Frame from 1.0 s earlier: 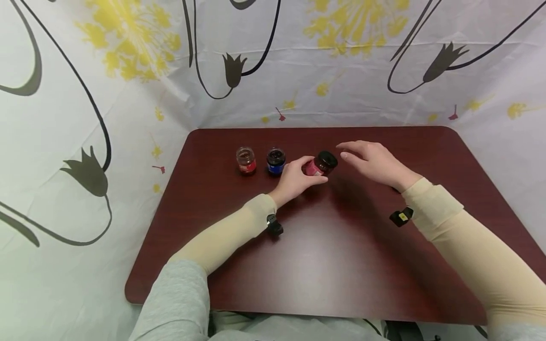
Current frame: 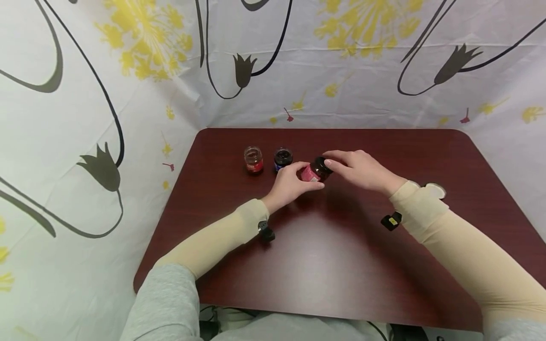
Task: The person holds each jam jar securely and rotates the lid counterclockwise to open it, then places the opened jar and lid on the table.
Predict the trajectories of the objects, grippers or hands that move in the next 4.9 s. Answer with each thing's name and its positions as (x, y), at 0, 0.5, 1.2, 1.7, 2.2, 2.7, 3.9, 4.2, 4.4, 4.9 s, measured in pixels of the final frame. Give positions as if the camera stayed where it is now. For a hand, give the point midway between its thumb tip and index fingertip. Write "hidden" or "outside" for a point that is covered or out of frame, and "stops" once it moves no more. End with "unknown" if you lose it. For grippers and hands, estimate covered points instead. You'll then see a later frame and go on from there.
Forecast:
glass jam jar with pink label: (314, 171) (313, 176) (318, 177) (319, 178) (317, 178) (315, 181) (312, 184) stops
black jar lid with white inside: (323, 166) (322, 169) (329, 168) (330, 169) (328, 168) (327, 170) (322, 174) (322, 176) (322, 176) (321, 180)
left hand: (322, 175) (322, 178) (328, 181) (331, 182) (330, 181) (327, 182) (324, 188) stops
right hand: (331, 160) (325, 166) (327, 167) (327, 168) (326, 168) (324, 169) (321, 175) (321, 177) (321, 178) (320, 182)

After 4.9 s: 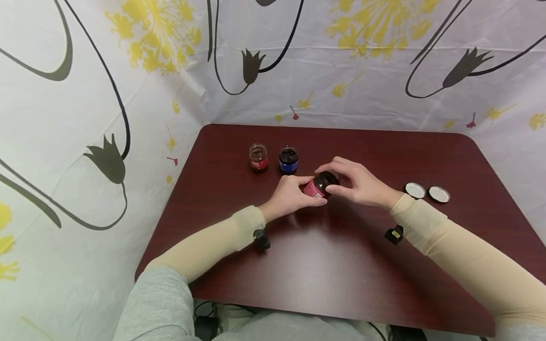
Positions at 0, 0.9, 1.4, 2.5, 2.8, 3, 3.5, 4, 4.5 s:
right hand: (327, 182) (326, 176) (328, 166) (331, 174) (328, 174) (329, 174) (324, 176) (326, 179) (329, 182)

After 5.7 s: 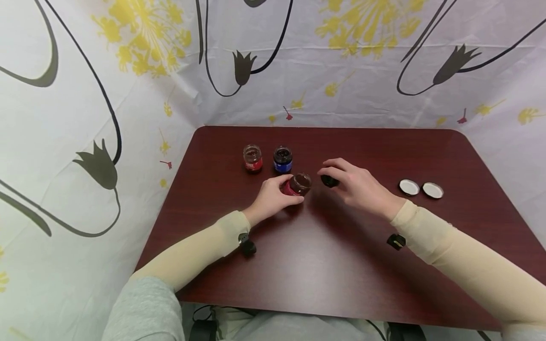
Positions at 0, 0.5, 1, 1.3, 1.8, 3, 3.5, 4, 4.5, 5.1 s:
glass jam jar with pink label: (297, 186) (290, 185) (283, 184) (279, 181) (275, 178) stops
black jar lid with white inside: (330, 180) (342, 181) (358, 183) (371, 185) (392, 190) (434, 189) (433, 196) (427, 199) (426, 202) (425, 203)
left hand: (304, 187) (298, 186) (290, 185) (286, 183) (283, 181) (285, 178) (285, 177) (282, 176) stops
right hand: (330, 182) (342, 183) (358, 185) (371, 188) (391, 192) (434, 195) (440, 200) (435, 204) (433, 208) (431, 208)

